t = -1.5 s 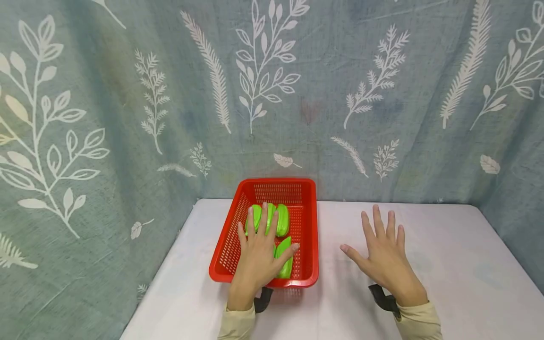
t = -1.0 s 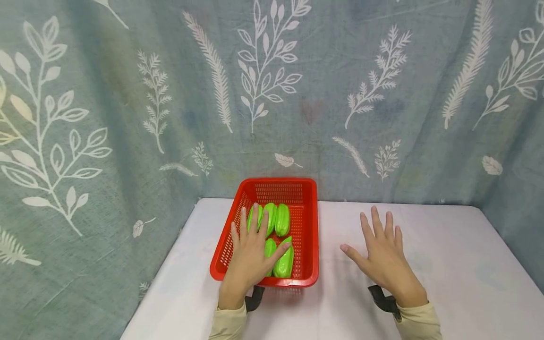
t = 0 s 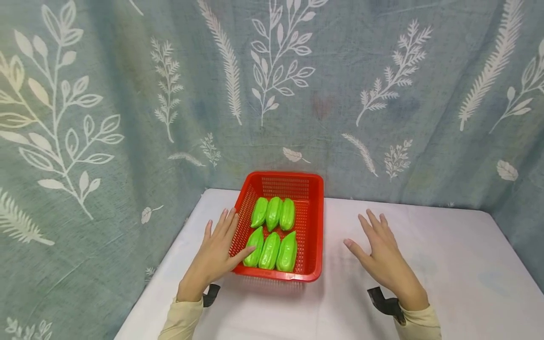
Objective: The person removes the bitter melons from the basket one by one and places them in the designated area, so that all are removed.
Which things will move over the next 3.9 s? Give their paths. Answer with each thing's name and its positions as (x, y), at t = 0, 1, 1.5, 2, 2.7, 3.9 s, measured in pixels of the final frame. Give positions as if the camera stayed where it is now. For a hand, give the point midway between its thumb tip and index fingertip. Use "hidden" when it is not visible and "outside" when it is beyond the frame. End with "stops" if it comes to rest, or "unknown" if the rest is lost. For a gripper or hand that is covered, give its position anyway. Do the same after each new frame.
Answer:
right hand: (341, 228) (320, 210) (300, 186) (288, 186) (283, 200) (279, 211)

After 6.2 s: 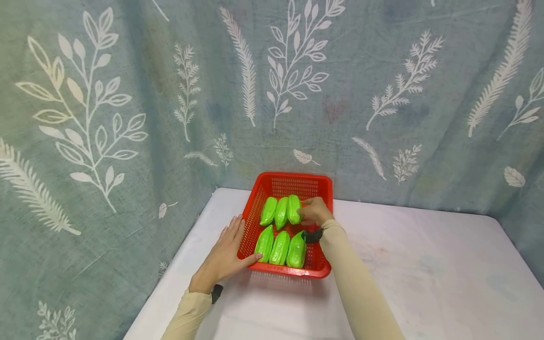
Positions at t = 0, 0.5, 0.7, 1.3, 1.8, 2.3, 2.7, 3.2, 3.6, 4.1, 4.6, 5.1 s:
green bitter melon: (294, 210) (294, 206) (293, 204) (302, 196) (317, 194) (332, 196) (344, 199) (355, 211) (355, 220) (352, 234) (349, 242) (347, 244)
right hand: (290, 207) (288, 205) (289, 202) (298, 197) (313, 196) (329, 198) (340, 202) (351, 212) (351, 222) (348, 236) (344, 242) (343, 244)

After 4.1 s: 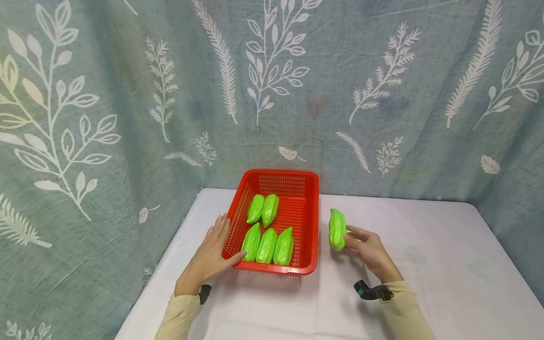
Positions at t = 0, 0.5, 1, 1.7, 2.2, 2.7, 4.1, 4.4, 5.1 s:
green bitter melon: (337, 230) (335, 237) (333, 239) (331, 241) stops
right hand: (333, 231) (331, 237) (329, 239) (327, 240) (331, 237) (337, 229) (293, 186) (283, 186) (270, 200)

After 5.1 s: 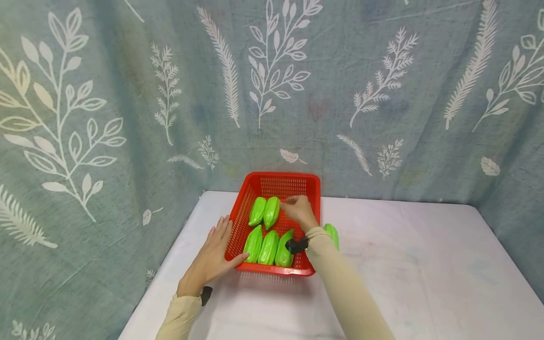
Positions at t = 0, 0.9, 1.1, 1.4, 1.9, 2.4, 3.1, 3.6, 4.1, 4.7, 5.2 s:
green bitter melon: (271, 212) (271, 212) (271, 212) (271, 213) (272, 213) (272, 213) (272, 214) (272, 213) (273, 206) (280, 203) (291, 204)
right hand: (272, 202) (267, 214) (265, 215) (266, 214) (263, 217) (262, 218) (260, 217) (262, 215) (267, 204) (276, 201) (287, 203)

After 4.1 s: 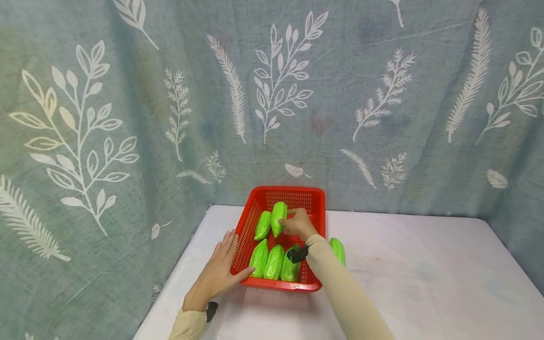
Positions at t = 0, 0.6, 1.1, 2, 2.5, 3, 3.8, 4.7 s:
green bitter melon: (279, 218) (285, 215) (296, 215) (320, 219) (337, 223) (347, 230) (357, 246) (356, 255)
right hand: (273, 216) (281, 213) (292, 214) (318, 219) (334, 223) (345, 231) (354, 246) (353, 254)

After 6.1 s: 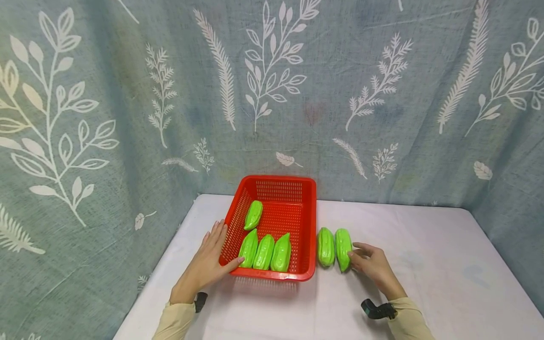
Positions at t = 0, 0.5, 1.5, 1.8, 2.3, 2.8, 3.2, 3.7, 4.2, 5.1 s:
right hand: (340, 248) (339, 249) (347, 244) (348, 239) (344, 229) (329, 218) (313, 208) (297, 206) (285, 205) (270, 217)

